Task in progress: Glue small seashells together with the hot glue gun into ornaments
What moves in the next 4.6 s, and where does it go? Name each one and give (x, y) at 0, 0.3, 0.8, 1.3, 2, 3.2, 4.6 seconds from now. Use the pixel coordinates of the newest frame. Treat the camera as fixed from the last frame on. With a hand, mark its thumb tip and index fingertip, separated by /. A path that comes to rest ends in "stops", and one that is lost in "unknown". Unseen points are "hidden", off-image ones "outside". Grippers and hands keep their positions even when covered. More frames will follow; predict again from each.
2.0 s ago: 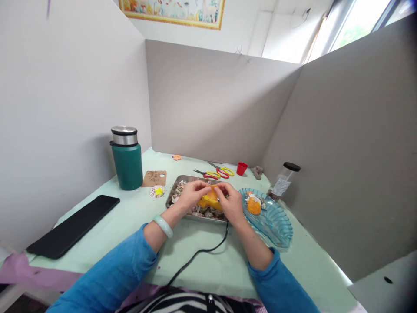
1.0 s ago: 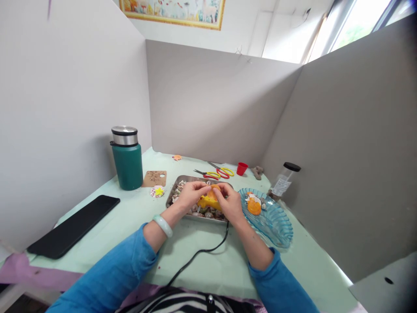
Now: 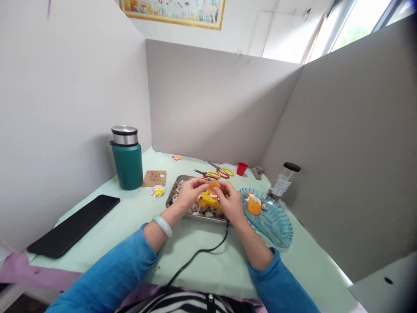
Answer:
left hand: (211, 186)/(208, 184) (209, 184)/(205, 184) (204, 177)/(204, 187) (209, 183)/(209, 184) (209, 182)/(211, 184) (210, 188)/(210, 189) (215, 189)/(209, 183)
right hand: (216, 188)/(216, 185) (214, 190)/(216, 181) (216, 189)/(213, 188) (217, 187)/(217, 195) (217, 187)/(215, 188) (217, 188)/(216, 189) (218, 185)/(218, 190)

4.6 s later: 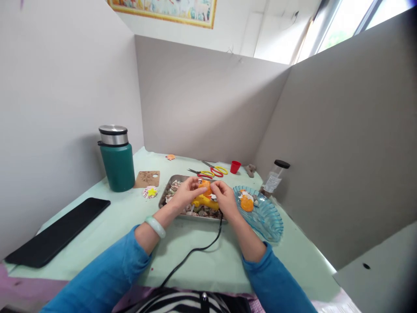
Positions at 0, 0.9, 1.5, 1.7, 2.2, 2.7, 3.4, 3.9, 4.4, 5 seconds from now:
left hand: (208, 188)/(202, 182) (199, 179)/(198, 182) (202, 183)/(200, 185) (200, 182)/(198, 184) (202, 183)/(201, 186) (200, 181)/(198, 185) (209, 194)/(213, 196) (203, 185)/(201, 181) (197, 184)/(201, 181) (195, 184)/(198, 177)

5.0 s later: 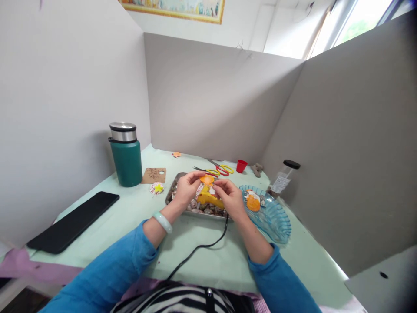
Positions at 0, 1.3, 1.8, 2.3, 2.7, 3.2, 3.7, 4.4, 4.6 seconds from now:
orange scallop shell: (207, 180) hidden (212, 180) (206, 180) (209, 189) (211, 188) (210, 191) stops
left hand: (201, 181)/(205, 175) (199, 182)/(204, 179) (204, 182)/(206, 179) (207, 182)/(209, 181) (212, 192)/(211, 190) (210, 186)/(212, 181) (211, 185)/(210, 184) (211, 184)/(208, 186) (210, 182)/(207, 186)

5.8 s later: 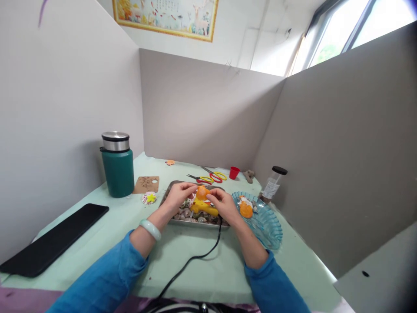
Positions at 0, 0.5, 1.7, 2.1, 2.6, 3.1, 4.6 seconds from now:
right hand: (208, 194)/(208, 196) (210, 193)/(209, 195) (210, 192)/(209, 192) (213, 191)/(211, 191) (244, 212)/(252, 207) (245, 208)/(248, 208) (244, 208)/(250, 208)

